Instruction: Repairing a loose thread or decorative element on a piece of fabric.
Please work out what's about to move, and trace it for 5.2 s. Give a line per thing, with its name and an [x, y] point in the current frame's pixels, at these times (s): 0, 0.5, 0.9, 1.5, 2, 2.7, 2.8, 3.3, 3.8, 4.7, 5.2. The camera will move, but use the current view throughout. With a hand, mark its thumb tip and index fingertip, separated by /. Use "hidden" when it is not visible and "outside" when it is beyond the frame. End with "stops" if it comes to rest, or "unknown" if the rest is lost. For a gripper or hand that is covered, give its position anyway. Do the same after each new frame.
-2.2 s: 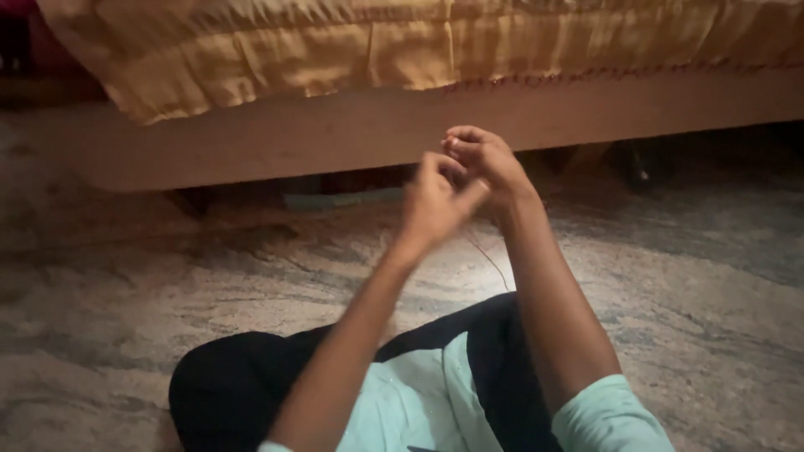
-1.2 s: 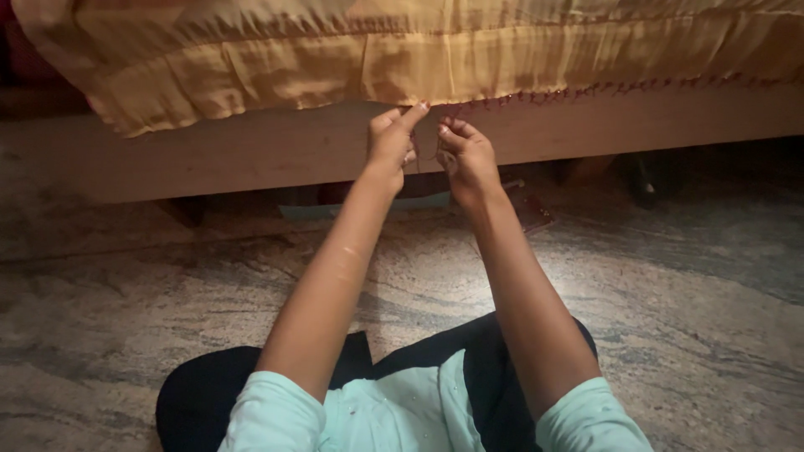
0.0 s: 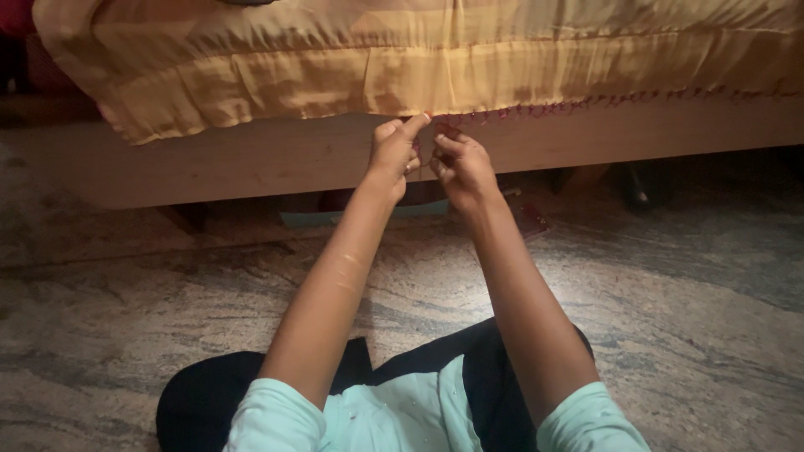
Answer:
needle with red thread: [431, 133] [431, 134] [432, 132] [431, 137] [432, 144] [427, 135] [427, 133] [431, 120] [448, 144] [445, 196] [448, 208]
left hand: [425, 114]/[408, 136] [426, 115]/[411, 135] [427, 115]/[419, 131] [431, 114]/[420, 129] [427, 120]/[413, 137] [425, 119]/[417, 136] [423, 119]/[419, 134] [425, 116]/[424, 126] [420, 138]/[418, 141] [417, 126]/[417, 127] [417, 131]/[420, 129]
right hand: [438, 137]/[439, 126] [437, 132]/[438, 128] [441, 128]/[443, 123] [439, 139]/[439, 134] [438, 145]/[440, 142] [438, 130]/[444, 127] [439, 132]/[449, 128] [438, 109]/[444, 107] [458, 133]/[457, 133] [462, 213]/[460, 214] [469, 243]/[467, 245]

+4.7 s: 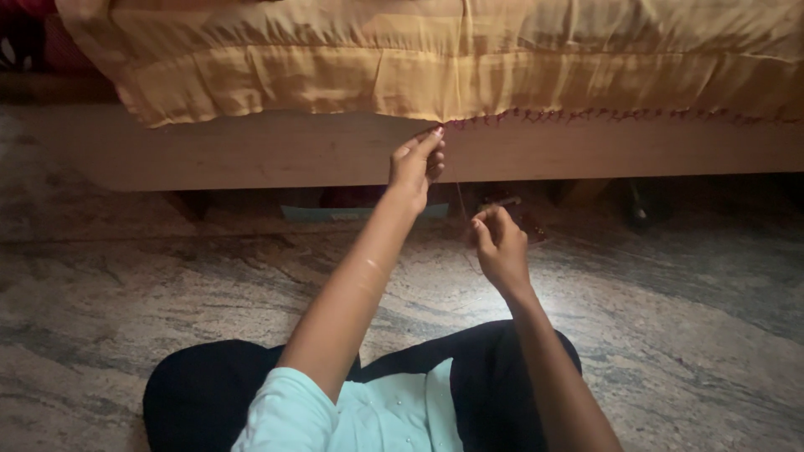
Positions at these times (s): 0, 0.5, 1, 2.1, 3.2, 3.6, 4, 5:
needle with red thread: [462, 203] [464, 216] [470, 224] [487, 234] [481, 139] [477, 134] [477, 137] [461, 130]
golden yellow fabric with beaded edge: [440, 54] [440, 59] [444, 58] [450, 56] [454, 36] stops
right hand: [478, 222]/[476, 222] [483, 252]/[481, 253] [492, 273]/[489, 275] [522, 288]/[520, 289] [501, 148]/[495, 141] [498, 129]/[497, 125] [493, 133]/[492, 130] [482, 123]/[472, 122]

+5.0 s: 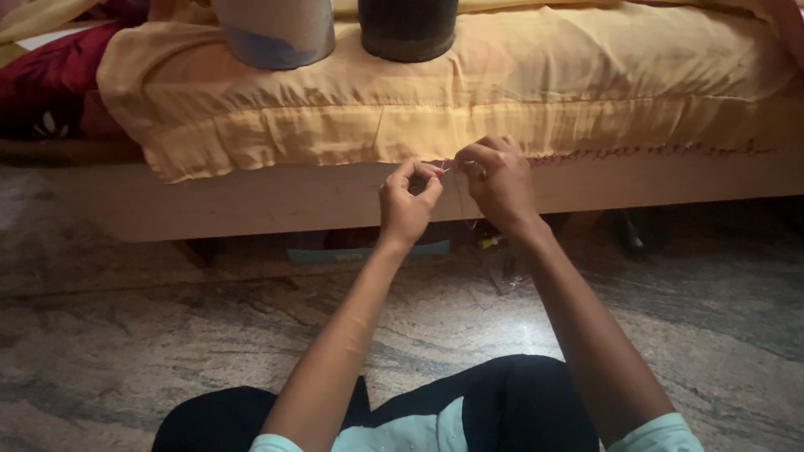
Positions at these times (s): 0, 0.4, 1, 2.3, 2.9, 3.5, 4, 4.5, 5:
needle with red thread: [450, 169] [448, 171] [447, 171] [453, 255] [450, 218] [443, 183] [448, 179] stops
left hand: [436, 177]/[435, 178] [436, 179]/[435, 178] [435, 178]/[434, 179] [417, 180]/[415, 180] [432, 186]/[427, 189] [436, 185]/[438, 186] [436, 173]/[428, 188] [444, 176]/[441, 184] [445, 174]/[441, 185]
right hand: [468, 163]/[459, 162] [464, 163]/[456, 163] [461, 163]/[454, 163] [477, 329]/[474, 329] [460, 257]/[463, 248] [448, 182]/[446, 181] [459, 187]/[459, 180] [459, 191]/[456, 182] [460, 198]/[450, 185]

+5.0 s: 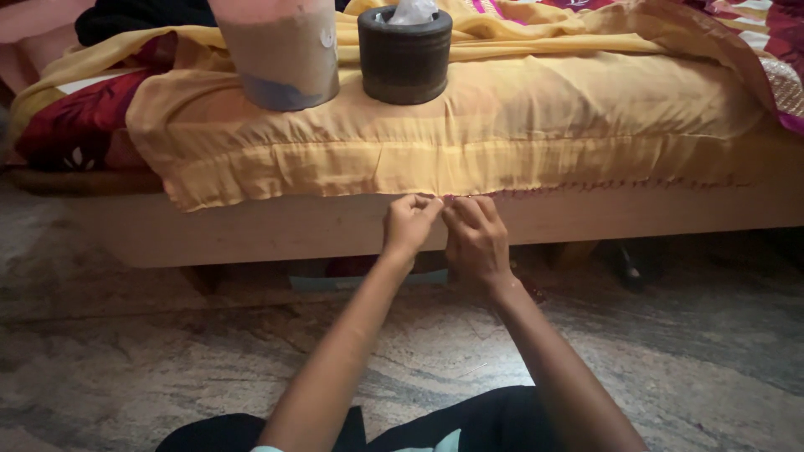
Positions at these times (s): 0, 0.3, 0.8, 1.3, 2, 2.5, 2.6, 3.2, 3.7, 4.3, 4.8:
needle with red thread: [442, 201] [448, 196] [448, 194] [449, 184] [445, 210] [437, 208] [437, 208] [443, 205] [457, 192] [463, 184] [449, 182]
left hand: [440, 199]/[437, 209] [442, 169]/[443, 191] [443, 197]/[445, 192] [440, 189]/[441, 188] [436, 214]/[432, 211] [432, 210]/[427, 211] [431, 210]/[429, 212] [437, 213]/[437, 214] [455, 167]/[450, 190] [456, 185]/[454, 183] [445, 180]/[444, 177]
right hand: [452, 220]/[443, 208] [450, 220]/[442, 207] [452, 191]/[450, 194] [453, 186]/[462, 172] [455, 209]/[453, 209] [461, 204]/[453, 205] [461, 205]/[452, 206] [458, 205]/[457, 205] [459, 210]/[449, 196] [467, 179]/[463, 185] [456, 186]/[457, 180]

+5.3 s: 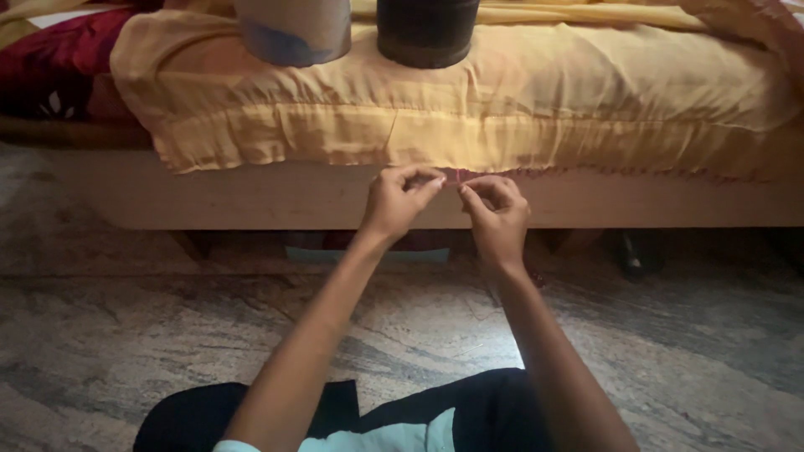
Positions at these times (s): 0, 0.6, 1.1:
left hand: [441, 182]/[441, 176] [430, 200]/[426, 204] [425, 176]/[429, 179]
right hand: [463, 187]/[464, 185] [492, 180]/[487, 183] [490, 195]/[489, 195]

